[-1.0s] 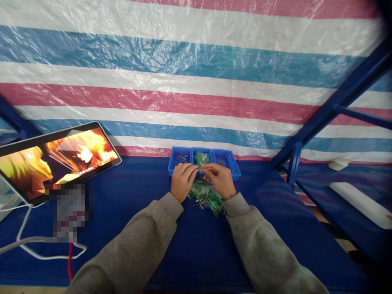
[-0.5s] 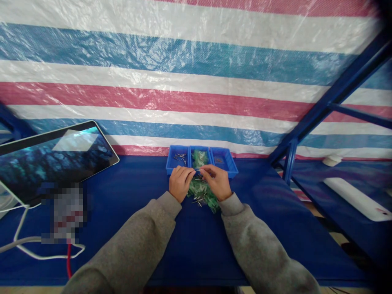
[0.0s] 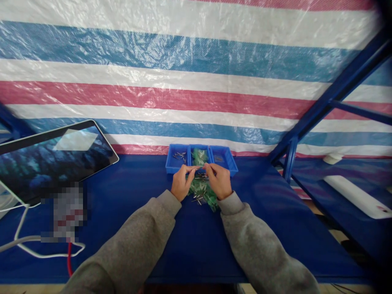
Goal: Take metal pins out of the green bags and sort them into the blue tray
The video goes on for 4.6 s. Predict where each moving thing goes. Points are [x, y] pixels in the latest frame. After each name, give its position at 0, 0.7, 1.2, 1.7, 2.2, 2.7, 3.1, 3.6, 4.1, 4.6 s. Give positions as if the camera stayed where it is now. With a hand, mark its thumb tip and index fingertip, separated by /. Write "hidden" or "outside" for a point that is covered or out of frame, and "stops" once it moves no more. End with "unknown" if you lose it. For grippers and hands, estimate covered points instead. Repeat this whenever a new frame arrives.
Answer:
right hand: [207, 165]/[203, 172] [208, 165]/[205, 171] [202, 171]/[199, 173] [205, 168]/[203, 170] [202, 170]/[201, 174] [205, 168]/[203, 171] [205, 168]/[203, 171] [200, 172]/[198, 171] stops

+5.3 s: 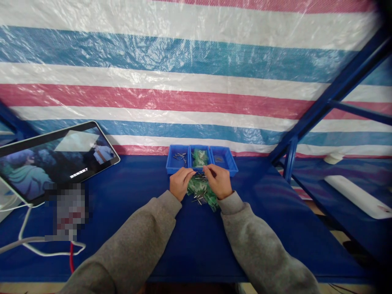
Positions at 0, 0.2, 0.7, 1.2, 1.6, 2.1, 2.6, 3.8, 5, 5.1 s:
left hand: [195, 173]/[196, 173] [193, 172]/[195, 170] [194, 173]/[193, 167] [191, 170]/[190, 179] [193, 172]/[194, 172] [193, 173]/[195, 172] [195, 173]/[195, 173] [192, 172]/[193, 166] [186, 170]/[190, 169] [188, 171]/[191, 171]
right hand: [205, 167]/[204, 174] [204, 168]/[202, 172] [200, 171]/[199, 174] [199, 172]/[198, 173] [200, 170]/[200, 171] [203, 168]/[201, 170] [203, 169]/[201, 171] [199, 173]/[198, 174] [198, 180]/[198, 181] [199, 180]/[199, 181]

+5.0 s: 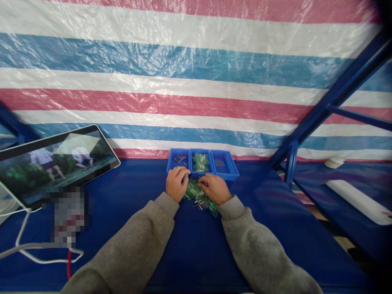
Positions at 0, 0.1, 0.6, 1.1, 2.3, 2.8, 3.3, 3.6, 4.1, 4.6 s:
left hand: [187, 174]/[191, 173] [189, 175]/[192, 175] [194, 174]/[197, 171] [197, 178]/[199, 176] [194, 178]/[195, 178] [195, 177]/[197, 173] [196, 178]/[199, 175] [196, 177]/[195, 172] [196, 177]/[194, 171] [194, 176]/[194, 178]
right hand: [200, 184]/[200, 185] [200, 184]/[200, 186] [205, 172]/[207, 172] [205, 173]/[207, 178] [205, 173]/[201, 176] [206, 173]/[202, 176] [206, 172]/[203, 175] [203, 176]/[199, 177] stops

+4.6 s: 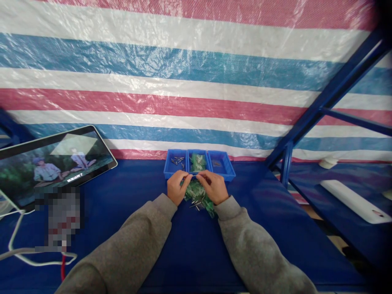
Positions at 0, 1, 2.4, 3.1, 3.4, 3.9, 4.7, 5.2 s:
small metal pin: [194, 175] [196, 172] [194, 172] [193, 175] [183, 160] hidden hidden hidden
left hand: [191, 177]/[190, 179] [189, 177]/[190, 176] [188, 176]/[190, 172] [188, 177]/[191, 171] [183, 164]/[183, 156] [181, 178]/[188, 176] [185, 176]/[191, 177] [189, 177]/[192, 171]
right hand: [198, 176]/[197, 178] [200, 174]/[202, 181] [201, 175]/[201, 174] [197, 178]/[195, 178] [200, 175]/[197, 175] [195, 185]/[195, 182] [198, 190]/[197, 188] [204, 174]/[202, 175]

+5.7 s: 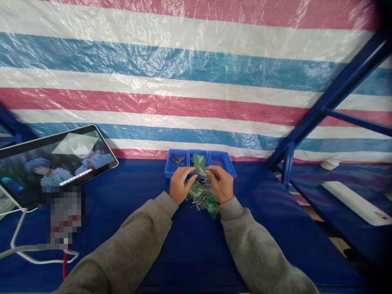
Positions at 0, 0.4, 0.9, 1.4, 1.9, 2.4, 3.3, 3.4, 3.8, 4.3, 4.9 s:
left hand: [196, 177]/[195, 168] [194, 177]/[192, 166] [193, 178]/[194, 180] [194, 178]/[195, 175] [194, 178]/[194, 176] [191, 176]/[193, 174] [193, 177]/[192, 174] [193, 177]/[192, 174] [188, 175]/[189, 171] [194, 179]/[196, 175] [192, 178]/[193, 178]
right hand: [208, 171]/[206, 170] [207, 172]/[203, 173] [199, 178]/[197, 175] [201, 176]/[199, 175] [201, 175]/[200, 178] [199, 178]/[199, 176] [201, 176]/[199, 170] [202, 176]/[200, 169] [205, 178]/[197, 170] [203, 175]/[200, 174] [202, 175]/[201, 177]

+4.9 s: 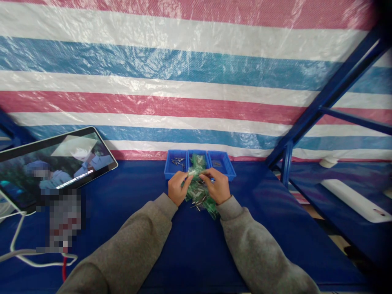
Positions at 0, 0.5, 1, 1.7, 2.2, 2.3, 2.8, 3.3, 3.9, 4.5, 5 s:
left hand: [192, 178]/[192, 178] [191, 179]/[196, 171] [189, 177]/[191, 174] [193, 179]/[195, 176] [192, 178]/[193, 174] [193, 178]/[192, 171] [196, 183]/[194, 173] [195, 180]/[197, 173] [195, 180]/[194, 176] [195, 180]/[192, 180] [191, 178]/[188, 171]
right hand: [201, 175]/[201, 177] [205, 173]/[204, 165] [200, 176]/[199, 172] [204, 173]/[201, 167] [201, 175]/[201, 176] [202, 174]/[201, 175] [208, 172]/[201, 167] [207, 172]/[203, 171] [200, 175]/[199, 177] [201, 177]/[199, 177] [197, 179]/[199, 182]

